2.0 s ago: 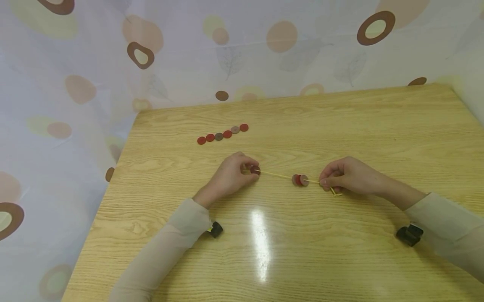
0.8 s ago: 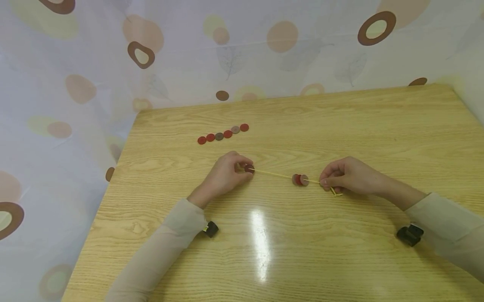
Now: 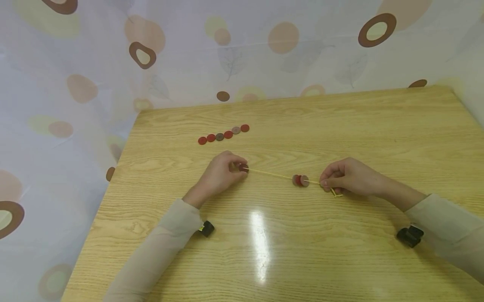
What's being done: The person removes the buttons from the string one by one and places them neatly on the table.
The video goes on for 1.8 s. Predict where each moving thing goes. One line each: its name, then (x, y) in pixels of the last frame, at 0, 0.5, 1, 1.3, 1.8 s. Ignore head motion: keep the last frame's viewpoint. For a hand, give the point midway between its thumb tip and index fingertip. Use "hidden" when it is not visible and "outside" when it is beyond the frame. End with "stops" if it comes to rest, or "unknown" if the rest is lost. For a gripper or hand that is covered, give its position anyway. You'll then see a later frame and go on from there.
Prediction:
dark brown button: (244, 168) (240, 167) (238, 168) (237, 165) (255, 142)
left hand: (253, 169) (250, 169) (247, 168) (247, 165) (263, 144)

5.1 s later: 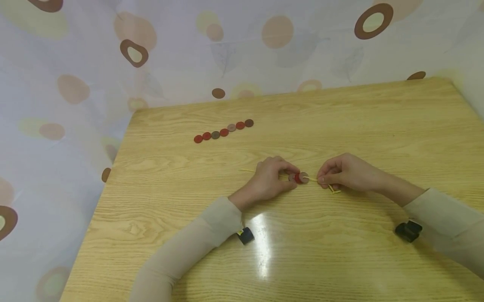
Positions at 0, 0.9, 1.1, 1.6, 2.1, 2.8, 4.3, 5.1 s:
light brown button: (293, 177) (292, 176) (291, 176) (290, 176) (289, 175) (284, 174) (275, 172) (272, 172)
yellow string: (312, 180) (312, 180) (312, 180) (312, 179) (312, 179) (293, 176) (289, 174) (288, 175)
left hand: (301, 177) (301, 178) (301, 178) (300, 177) (297, 175) (293, 173) (284, 171) (281, 171)

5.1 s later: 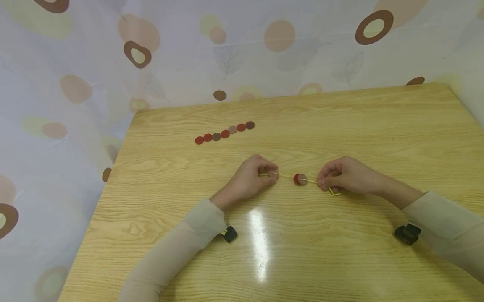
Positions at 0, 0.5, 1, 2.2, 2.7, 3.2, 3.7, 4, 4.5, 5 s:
light brown button: (272, 174) (270, 174) (267, 174) (262, 172) (259, 172) (257, 171) (254, 171) (253, 170) (250, 171) (245, 170)
left hand: (281, 173) (280, 172) (277, 172) (271, 171) (268, 171) (266, 170) (263, 169) (262, 169) (259, 170) (255, 170)

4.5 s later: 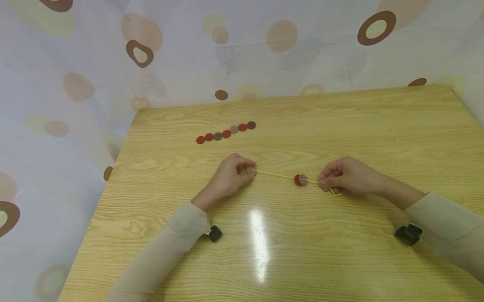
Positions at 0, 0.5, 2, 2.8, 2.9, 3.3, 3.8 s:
light brown button: (251, 171) (246, 170) (236, 169) (232, 168) (232, 168) (236, 166) hidden
yellow string: (288, 177) (288, 177) (286, 177) (311, 181) (311, 181) (292, 179) hidden
left hand: (260, 170) (256, 170) (246, 168) (242, 167) (242, 167) (247, 165) unknown

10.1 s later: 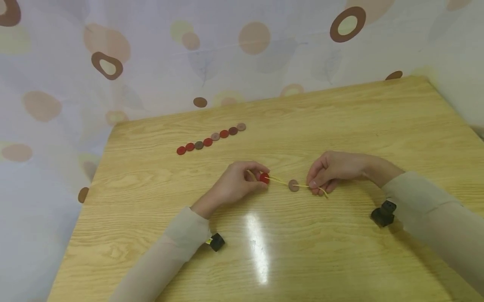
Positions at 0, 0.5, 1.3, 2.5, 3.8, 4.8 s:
red button: (264, 178) (262, 176) (257, 177) (250, 174) (239, 172) (231, 173)
yellow string: (284, 183) (283, 183) (282, 183) (279, 182) hidden (273, 182)
left hand: (273, 178) (270, 177) (266, 177) (259, 174) (248, 172) (241, 172)

